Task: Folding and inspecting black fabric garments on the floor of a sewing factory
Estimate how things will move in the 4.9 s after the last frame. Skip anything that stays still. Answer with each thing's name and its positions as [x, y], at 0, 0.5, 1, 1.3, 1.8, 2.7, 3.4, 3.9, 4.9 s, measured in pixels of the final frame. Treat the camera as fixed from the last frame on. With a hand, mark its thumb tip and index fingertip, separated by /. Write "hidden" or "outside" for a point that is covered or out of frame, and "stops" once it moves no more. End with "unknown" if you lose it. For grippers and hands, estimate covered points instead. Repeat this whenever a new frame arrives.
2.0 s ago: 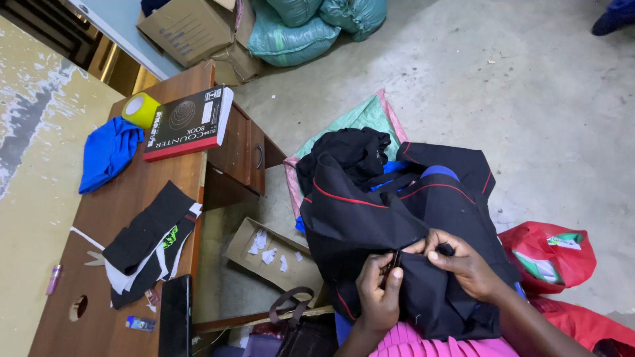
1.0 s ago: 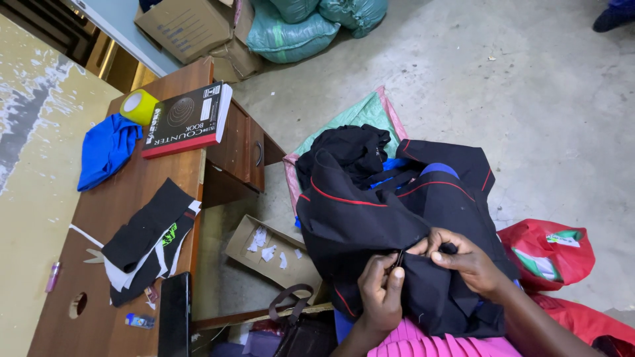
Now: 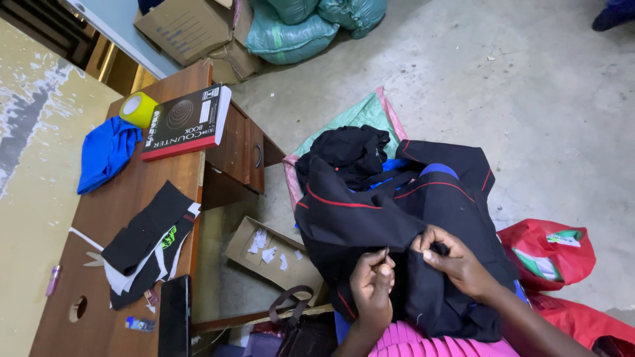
small dark thread snips: [385, 258] [404, 260] [401, 259] [398, 258] [404, 259] [386, 257] [404, 258] [406, 256] [399, 252]
left hand: [387, 268]/[388, 254] [408, 270]/[404, 256] [405, 269]/[401, 256] [403, 268]/[399, 255] [407, 270]/[406, 256] [391, 266]/[389, 254] [411, 268]/[406, 256] [410, 268]/[406, 255] [402, 262]/[403, 254]
right hand: [424, 256]/[423, 252] [423, 240]/[418, 245] [416, 245]/[415, 250] [419, 243]/[416, 248] [421, 245]/[420, 249] [423, 242]/[419, 246] stops

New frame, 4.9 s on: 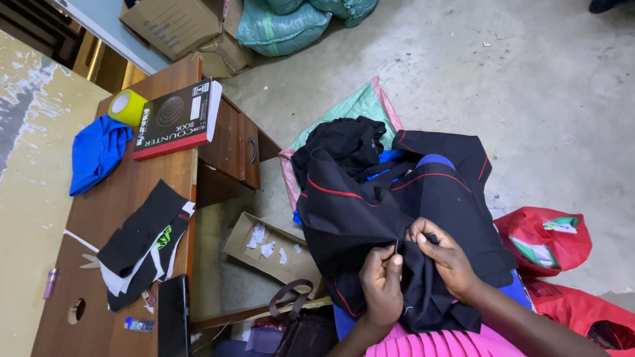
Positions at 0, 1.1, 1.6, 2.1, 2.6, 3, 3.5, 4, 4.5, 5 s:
right hand: [417, 238]/[413, 241] [418, 236]/[415, 240] [419, 244]/[415, 245] [410, 244]/[406, 250] [410, 251]/[406, 255] [412, 245]/[407, 251] [412, 245]/[407, 248] [408, 250]/[404, 251] stops

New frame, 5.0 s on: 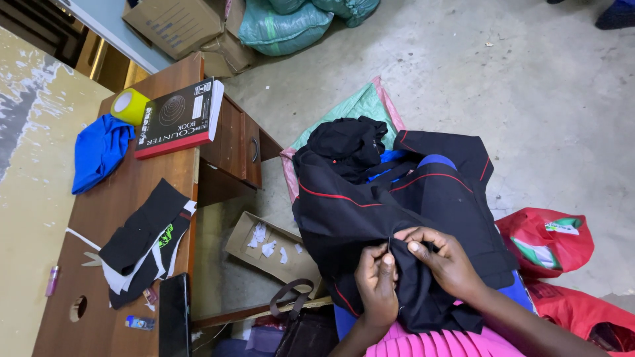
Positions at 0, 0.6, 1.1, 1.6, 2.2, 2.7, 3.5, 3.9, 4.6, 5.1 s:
small dark thread snips: [387, 250] [393, 253] [391, 250] [389, 252] [393, 252] [392, 250] [376, 241] [352, 258] [385, 273] [396, 268]
left hand: [389, 258]/[392, 250] [399, 262]/[394, 250] [396, 259]/[391, 249] [395, 262]/[391, 251] [398, 262]/[394, 253] [394, 260]/[392, 254] [392, 234]/[388, 234] [370, 253]/[369, 257] [397, 279]/[393, 255] [410, 279]/[397, 267]
right hand: [411, 247]/[406, 252] [412, 244]/[409, 252] [408, 247]/[403, 249] [413, 243]/[407, 249] [416, 242]/[411, 248] [414, 244]/[408, 250] [416, 238]/[421, 246] [404, 257]/[417, 258] [415, 256]/[425, 257] [411, 262]/[427, 268]

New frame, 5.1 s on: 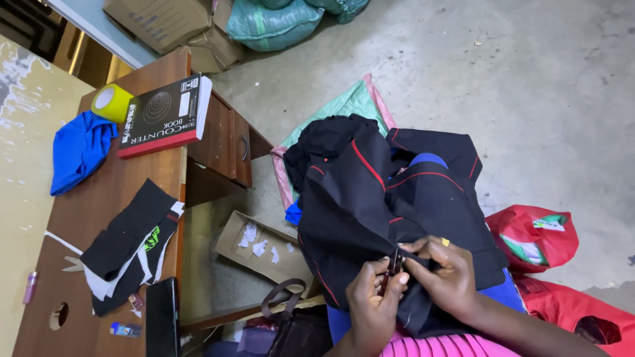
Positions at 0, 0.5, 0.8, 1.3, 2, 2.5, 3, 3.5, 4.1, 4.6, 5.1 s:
small dark thread snips: [392, 268] [391, 263] [383, 261] [393, 262] [392, 259] [393, 258] [391, 255] [367, 262] [391, 255] stops
left hand: [405, 279]/[392, 267] [396, 273]/[392, 265] [384, 271]/[385, 267] [403, 276]/[390, 262] [399, 271]/[391, 259] [401, 271]/[391, 258] [396, 266]/[392, 254] [373, 273]/[366, 253] [396, 267]/[392, 252] [395, 264]/[393, 253] [392, 265]/[388, 257]
right hand: [407, 262]/[422, 268] [402, 266]/[416, 272] [399, 268]/[418, 276] [407, 253]/[423, 258] [406, 255]/[420, 259] [407, 252]/[421, 254] [400, 259]/[417, 266] [402, 253]/[420, 259] [405, 257]/[420, 263] stops

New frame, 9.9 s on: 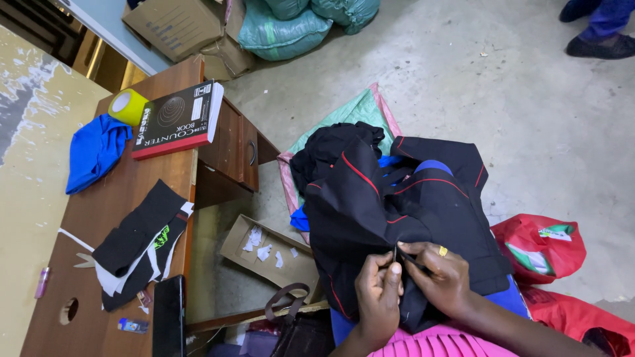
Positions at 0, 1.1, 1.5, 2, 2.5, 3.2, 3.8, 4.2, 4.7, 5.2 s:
small dark thread snips: [394, 257] [374, 256] [365, 249] [369, 253] [393, 266] [401, 258] [396, 259] [391, 258] [399, 265] [399, 263]
left hand: [397, 269]/[396, 260] [392, 253]/[379, 231] [386, 245]/[375, 250] [386, 249]/[378, 244] [404, 269]/[402, 247] [405, 270]/[399, 248] [400, 269]/[398, 257] [394, 268]/[395, 252] [403, 277]/[397, 258] [402, 276]/[397, 257]
right hand: [406, 263]/[424, 271] [407, 260]/[422, 263] [411, 250]/[426, 247] [408, 256]/[407, 240] [415, 243]/[410, 243] [414, 255]/[411, 246] [413, 256]/[407, 249] [411, 258]/[406, 251] [413, 250]/[406, 249] [413, 250]/[406, 249]

